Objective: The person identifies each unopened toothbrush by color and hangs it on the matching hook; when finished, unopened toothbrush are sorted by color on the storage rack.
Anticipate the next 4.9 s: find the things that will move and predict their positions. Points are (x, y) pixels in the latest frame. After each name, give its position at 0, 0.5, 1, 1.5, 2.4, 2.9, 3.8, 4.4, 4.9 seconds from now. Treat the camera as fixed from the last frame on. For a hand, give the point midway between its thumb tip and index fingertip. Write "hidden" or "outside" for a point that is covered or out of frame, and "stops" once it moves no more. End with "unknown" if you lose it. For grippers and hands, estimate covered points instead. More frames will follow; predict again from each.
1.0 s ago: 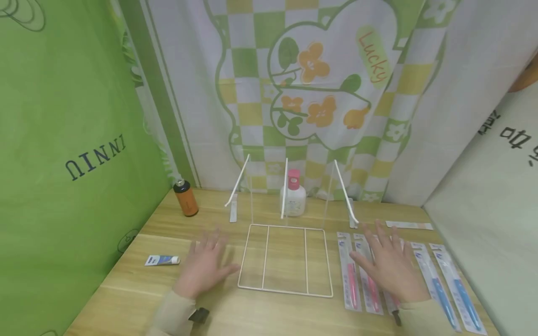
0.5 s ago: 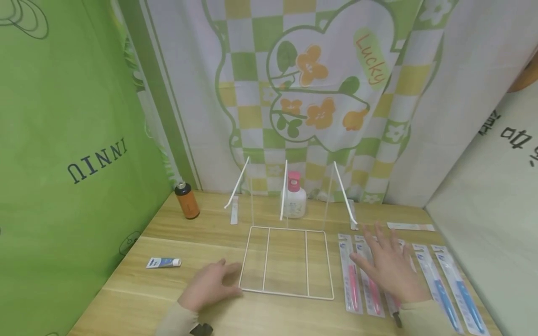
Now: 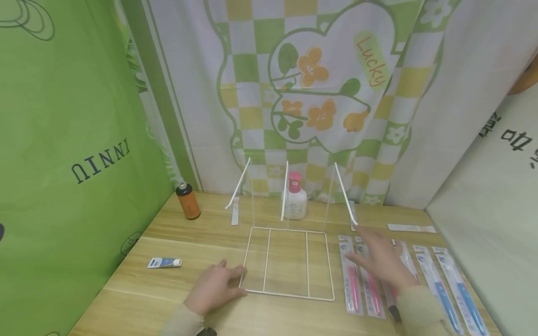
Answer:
pink toothbrush in packaging: (351, 274) (351, 274) (351, 274) (350, 272) (320, 250) (287, 258) (283, 213) (284, 193) (284, 191)
right hand: (352, 238) (346, 237) (348, 244) (346, 242) (322, 228) (290, 242) (290, 204) (289, 182) (289, 180)

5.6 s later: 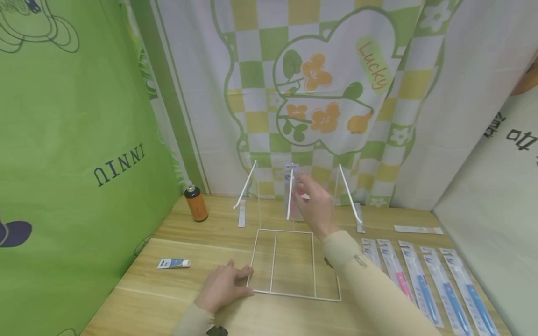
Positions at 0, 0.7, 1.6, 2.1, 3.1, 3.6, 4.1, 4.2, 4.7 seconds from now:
pink toothbrush in packaging: (370, 254) (370, 254) (370, 254) (382, 282) (385, 278) (383, 271) (366, 256) (361, 256) (331, 261)
right hand: (298, 183) (344, 205) (378, 247) (373, 247) (373, 243) (374, 237) (359, 223) (355, 223) (324, 233)

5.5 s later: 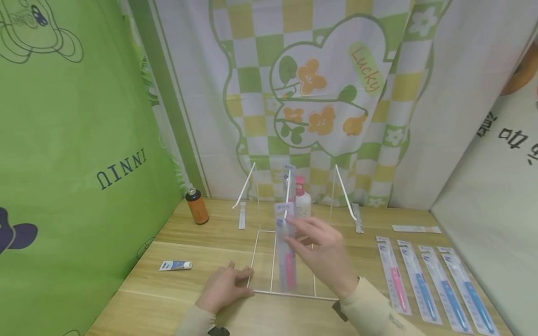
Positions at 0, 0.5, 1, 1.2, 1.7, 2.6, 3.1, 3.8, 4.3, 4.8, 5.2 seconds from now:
pink toothbrush in packaging: (287, 247) (284, 216) (286, 205) (287, 204) (290, 202) (296, 196) stops
right hand: (290, 230) (293, 202) (294, 190) (294, 190) (295, 190) (308, 201) (350, 222) (391, 242) (392, 249) (389, 248) (388, 245)

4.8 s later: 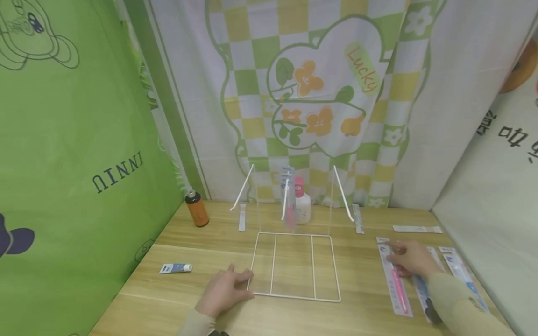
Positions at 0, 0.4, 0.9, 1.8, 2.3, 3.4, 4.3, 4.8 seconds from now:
pink toothbrush in packaging: (394, 277) (394, 277) (394, 277) (357, 260) (304, 255) (286, 225) (286, 213) (286, 213)
right hand: (389, 248) (388, 246) (388, 245) (356, 227) (307, 233) (291, 212) (291, 199) (291, 199)

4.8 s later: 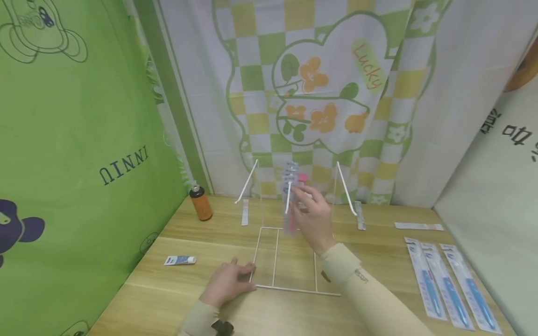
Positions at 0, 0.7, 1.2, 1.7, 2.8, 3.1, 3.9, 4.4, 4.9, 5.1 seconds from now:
blue toothbrush in packaging: (425, 278) (425, 278) (425, 278) (425, 278) (435, 281) (434, 282) (421, 275) (398, 252) (377, 259) (372, 258)
right hand: (295, 195) (316, 205) (374, 214) (417, 226) (417, 247) (416, 245) (413, 234) (395, 216) (371, 235) (363, 235)

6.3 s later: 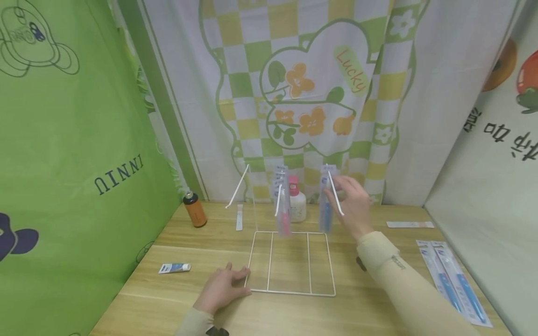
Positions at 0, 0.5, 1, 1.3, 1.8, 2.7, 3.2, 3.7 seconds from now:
right hand: (330, 184) (330, 182) (330, 181) (331, 182) (336, 185) (405, 220) (422, 244) (429, 248)

